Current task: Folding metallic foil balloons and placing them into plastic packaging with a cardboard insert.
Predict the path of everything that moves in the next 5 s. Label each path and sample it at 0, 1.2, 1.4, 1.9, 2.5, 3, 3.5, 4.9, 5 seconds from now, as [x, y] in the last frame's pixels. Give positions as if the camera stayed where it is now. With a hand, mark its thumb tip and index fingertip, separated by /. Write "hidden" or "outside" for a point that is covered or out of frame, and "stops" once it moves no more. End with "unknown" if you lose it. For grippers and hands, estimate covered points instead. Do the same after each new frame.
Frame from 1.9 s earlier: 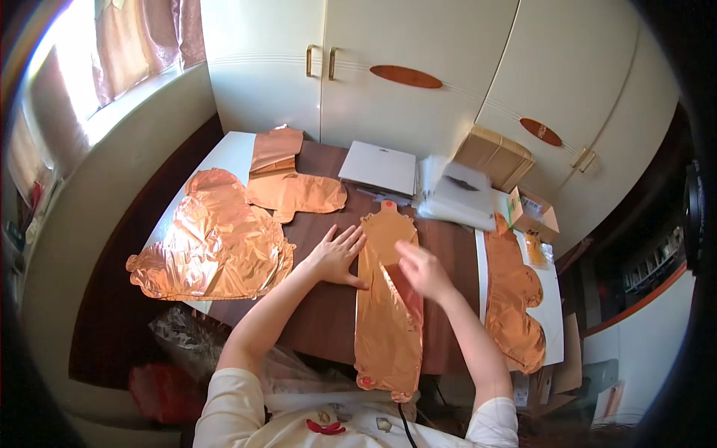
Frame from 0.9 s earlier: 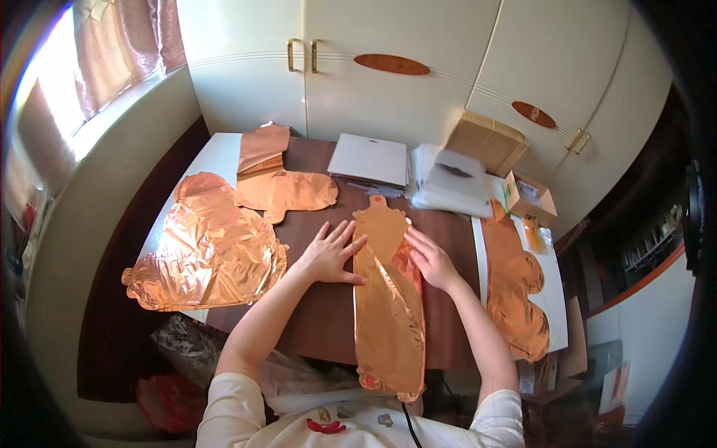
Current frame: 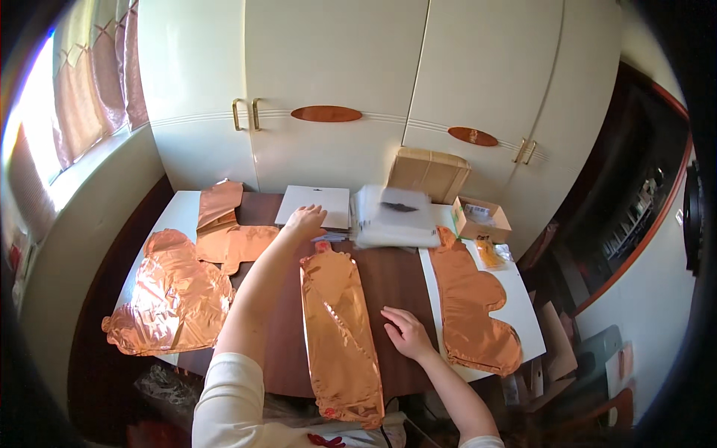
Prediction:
folded copper foil balloon: [341, 330] [341, 330] [341, 330] [341, 330] [341, 330] [341, 330] [326, 367] [319, 327] [318, 326]
white cardboard insert: [316, 205] [330, 248] [326, 248] [335, 278] [331, 306] [328, 307] [326, 316] [290, 320] [289, 319]
left hand: [323, 229]/[324, 211] [335, 278]/[341, 265] [334, 276]/[336, 267] [300, 308]/[315, 295] [297, 341]/[319, 330] [313, 366]/[319, 334] [307, 399]/[317, 346] [307, 356]/[301, 354] [306, 356]/[301, 354]
right hand: [386, 324]/[384, 311] [390, 317]/[389, 303] [388, 273]/[379, 273] [382, 296]/[386, 278] [378, 320]/[373, 313] [380, 340]/[366, 329] [380, 382]/[368, 341] [356, 358]/[367, 329] [355, 355]/[367, 327]

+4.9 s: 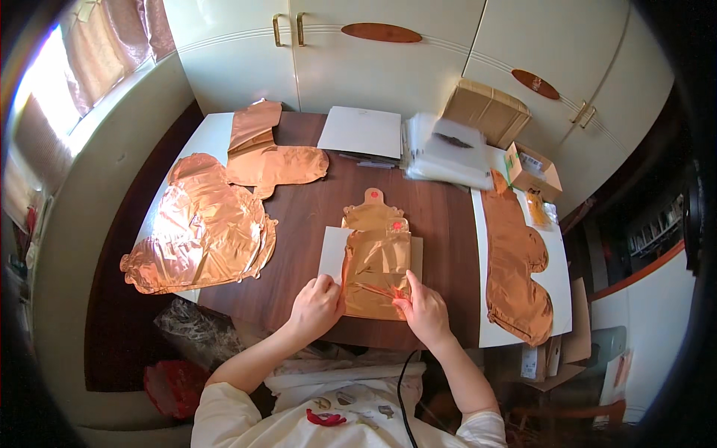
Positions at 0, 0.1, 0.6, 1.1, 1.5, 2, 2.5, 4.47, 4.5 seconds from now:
folded copper foil balloon: [375, 269] [374, 268] [368, 276] [367, 274] [364, 276] [366, 280] [363, 274] stops
white cardboard insert: [334, 255] [333, 255] [322, 267] stops
left hand: [341, 296]/[336, 293] [341, 296]/[335, 293] [342, 311]/[338, 301] [382, 362]/[374, 311] [382, 359]/[372, 309] [363, 343]/[334, 294] [382, 350]/[375, 296] unknown
right hand: [393, 302]/[410, 271] [393, 299]/[410, 269] [393, 303]/[409, 279] [393, 305]/[414, 280] [391, 328]/[413, 281] [395, 307]/[412, 282] [395, 308]/[404, 280] [391, 252]/[401, 235] [392, 253]/[401, 235]

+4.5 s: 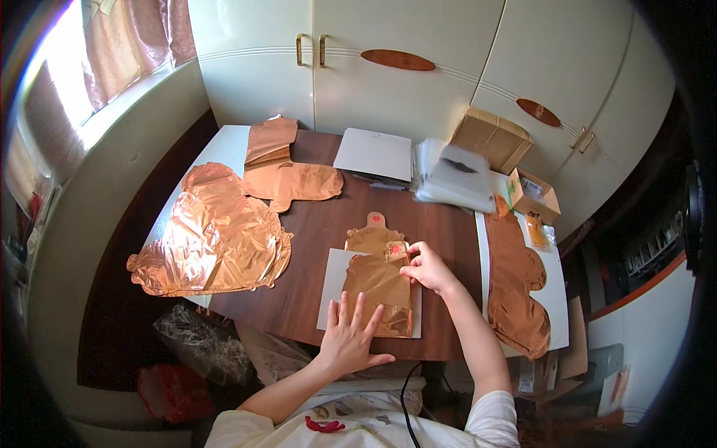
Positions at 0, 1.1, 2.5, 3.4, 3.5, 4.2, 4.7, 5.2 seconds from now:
folded copper foil balloon: [379, 282] [378, 282] [374, 267] [363, 275] [364, 275] [375, 259] [375, 259] [371, 252]
white cardboard insert: [335, 278] [335, 278] [402, 328] [399, 327] [399, 327] [387, 323] [370, 314] [372, 314]
right hand: [398, 270]/[407, 254] [406, 250]/[421, 237] [422, 273]/[409, 260] [356, 253]/[351, 238] [357, 253]/[353, 236] [402, 358]/[387, 340] [383, 340]/[382, 319] [397, 269]/[397, 253]

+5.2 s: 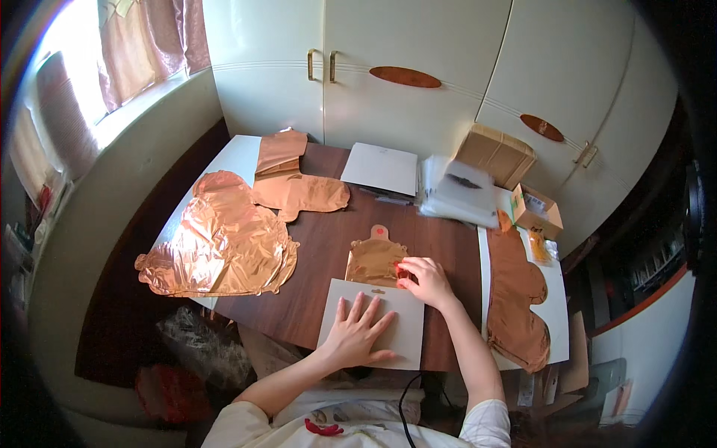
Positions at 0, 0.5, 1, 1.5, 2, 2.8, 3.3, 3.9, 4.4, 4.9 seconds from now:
folded copper foil balloon: [375, 263] [377, 264] [378, 261] [378, 261] [377, 263] [379, 299] [377, 309] [373, 314] [371, 315] [377, 319]
white cardboard insert: [374, 324] [374, 322] [374, 321] [375, 323] [375, 324] [376, 329] [377, 338] [350, 348] stops
left hand: [392, 352]/[392, 312] [394, 350]/[392, 310] [395, 350]/[392, 309] [400, 351]/[394, 311] [401, 351]/[395, 312] [399, 355]/[393, 317] [395, 353]/[386, 324] [341, 320]/[353, 300] [341, 320]/[356, 307] [365, 326]/[370, 295]
right hand: [400, 281]/[401, 265] [397, 264]/[406, 241] [394, 274]/[395, 247] [395, 273]/[402, 252] [395, 273]/[402, 259] [402, 305]/[401, 298] [397, 313]/[390, 305] [393, 324]/[390, 320] [391, 329]/[386, 325] [392, 331]/[384, 327]

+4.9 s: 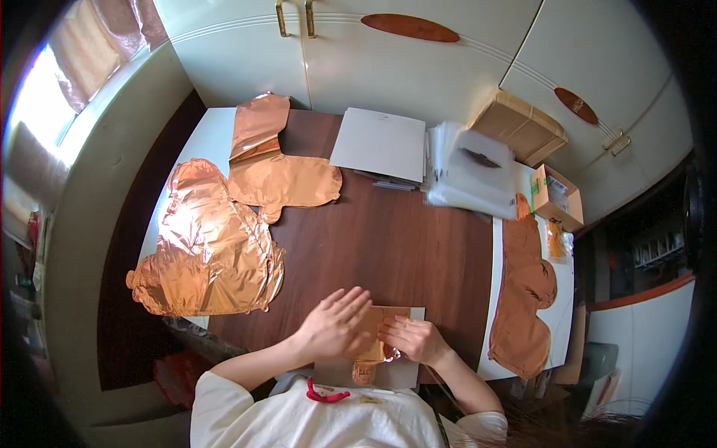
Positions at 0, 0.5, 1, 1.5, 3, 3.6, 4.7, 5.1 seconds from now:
folded copper foil balloon: [374, 338] [372, 332] [368, 329] [369, 335] [381, 324] [387, 326] [371, 325] [366, 325]
left hand: [362, 337]/[367, 303] [376, 348]/[380, 302] [347, 336]/[343, 293] [379, 323]/[396, 296] [375, 321]/[398, 296] [379, 342]/[403, 316] [363, 344]/[353, 289] [345, 335]/[328, 283]
right hand: [391, 340]/[383, 334] [384, 330]/[388, 304] [379, 347]/[396, 299] [381, 347]/[397, 299] [375, 354]/[376, 347] [365, 380]/[376, 355] [386, 346]/[398, 302] [383, 349]/[399, 305]

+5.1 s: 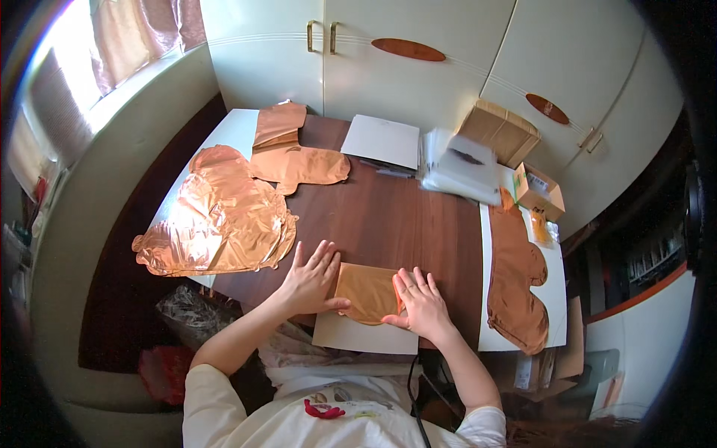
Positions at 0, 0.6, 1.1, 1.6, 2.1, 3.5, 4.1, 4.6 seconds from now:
folded copper foil balloon: [367, 293] [368, 291] [372, 298] [363, 300] [367, 301] [355, 319] [351, 286] [368, 285]
white cardboard insert: [361, 335] [365, 333] [300, 300] [390, 238] [388, 233] [388, 233] [388, 266] [376, 282]
left hand: [348, 302]/[334, 252] [338, 343]/[352, 327] [244, 304]/[248, 296] [357, 260]/[369, 243] [389, 334]/[386, 283] [345, 341]/[362, 318] [333, 278]/[352, 279] [353, 274]/[370, 277]
right hand: [383, 319]/[398, 275] [381, 322]/[403, 277] [379, 323]/[401, 278] [378, 321]/[400, 279] [381, 323]/[401, 281] [394, 305]/[397, 277] [408, 312]/[410, 292] [399, 301]/[390, 252]

